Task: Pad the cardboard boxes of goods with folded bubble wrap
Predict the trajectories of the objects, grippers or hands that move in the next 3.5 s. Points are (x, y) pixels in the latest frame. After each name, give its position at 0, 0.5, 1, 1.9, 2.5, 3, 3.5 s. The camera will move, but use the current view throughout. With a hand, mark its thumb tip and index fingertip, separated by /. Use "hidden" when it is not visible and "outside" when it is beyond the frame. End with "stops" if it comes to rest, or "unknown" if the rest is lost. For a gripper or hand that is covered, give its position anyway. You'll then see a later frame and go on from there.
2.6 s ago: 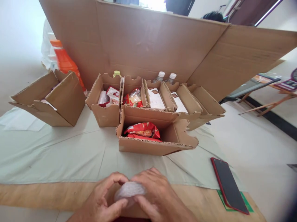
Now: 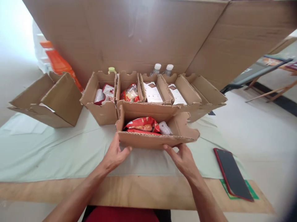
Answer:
cardboard box of red snack bags: (153, 128) (137, 127) (84, 150) (65, 133) (82, 100) (76, 100) (76, 100)
cardboard box of white and purple packs: (50, 102) (50, 102) (50, 102) (50, 102) (50, 102) (51, 102) outside
left hand: (132, 145)/(129, 131) (107, 154)/(102, 139) (66, 183)/(62, 173) (74, 184)/(54, 172) (94, 131)/(81, 116) (32, 117)/(37, 118) outside
right hand: (166, 144)/(169, 146) (150, 148)/(154, 146) (108, 156)/(112, 145) (88, 133)/(85, 122) (99, 133)/(99, 125) (98, 133)/(98, 126) (99, 139)/(99, 131)

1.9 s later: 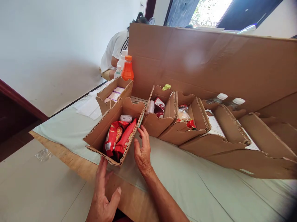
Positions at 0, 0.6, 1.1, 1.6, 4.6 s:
cardboard box of red snack bags: (118, 131) (136, 107) stops
cardboard box of white and purple packs: (115, 95) (115, 95) (114, 101) (101, 155) hidden
left hand: (115, 183)/(104, 162) (138, 139)/(131, 120) (104, 110)/(106, 112) (82, 155)/(70, 139) (92, 77)/(90, 78)
right hand: (136, 139)/(137, 129) (140, 142)/(141, 134) (139, 142)/(140, 134) (142, 149)/(142, 141) (129, 149)/(125, 147)

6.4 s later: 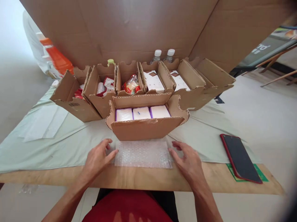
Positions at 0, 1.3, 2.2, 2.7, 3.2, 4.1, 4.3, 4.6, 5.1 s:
bubble wrap sheet: (142, 154) (145, 153) (142, 151) (140, 157) (139, 156) (136, 168) (138, 172) (154, 110) (141, 103)
left hand: (115, 148)/(113, 143) (129, 148)/(128, 142) (110, 146)/(114, 146) (122, 155)/(124, 151) (125, 145)/(126, 144) (115, 163)/(121, 156) (113, 164)/(122, 164) (99, 110)/(103, 98) (117, 99)/(118, 105)
right hand: (170, 146)/(171, 142) (141, 159)/(137, 149) (173, 152)/(169, 152) (160, 156)/(152, 153) (173, 156)/(171, 148) (160, 169)/(155, 159) (168, 167)/(156, 166) (195, 115)/(199, 95) (169, 96)/(163, 98)

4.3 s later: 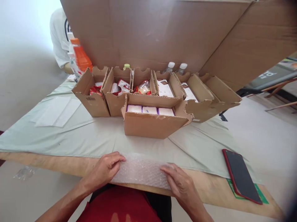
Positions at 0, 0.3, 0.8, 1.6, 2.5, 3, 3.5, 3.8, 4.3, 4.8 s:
cardboard box of white and purple packs: (153, 117) (153, 117) (153, 117) (153, 117) (160, 127) (171, 129) (136, 130) (120, 131) (29, 125) (74, 87)
bubble wrap sheet: (143, 171) (182, 112) (152, 110) (153, 113) (73, 82) stops
left hand: (118, 160)/(127, 162) (124, 107)/(128, 97) (132, 100)/(131, 106) (140, 103)/(144, 107) (138, 139)/(127, 117) (140, 139)/(128, 112) (111, 153)/(98, 121) (100, 162)/(82, 130) (41, 141)/outside (86, 106)/(53, 97)
right hand: (171, 171)/(160, 168) (207, 123)/(213, 107) (179, 105)/(173, 106) (168, 106)/(169, 111) (175, 142)/(181, 129) (185, 145)/(194, 131) (156, 142)/(157, 133) (137, 141)/(140, 130) (108, 134)/(106, 124) (109, 132)/(107, 129)

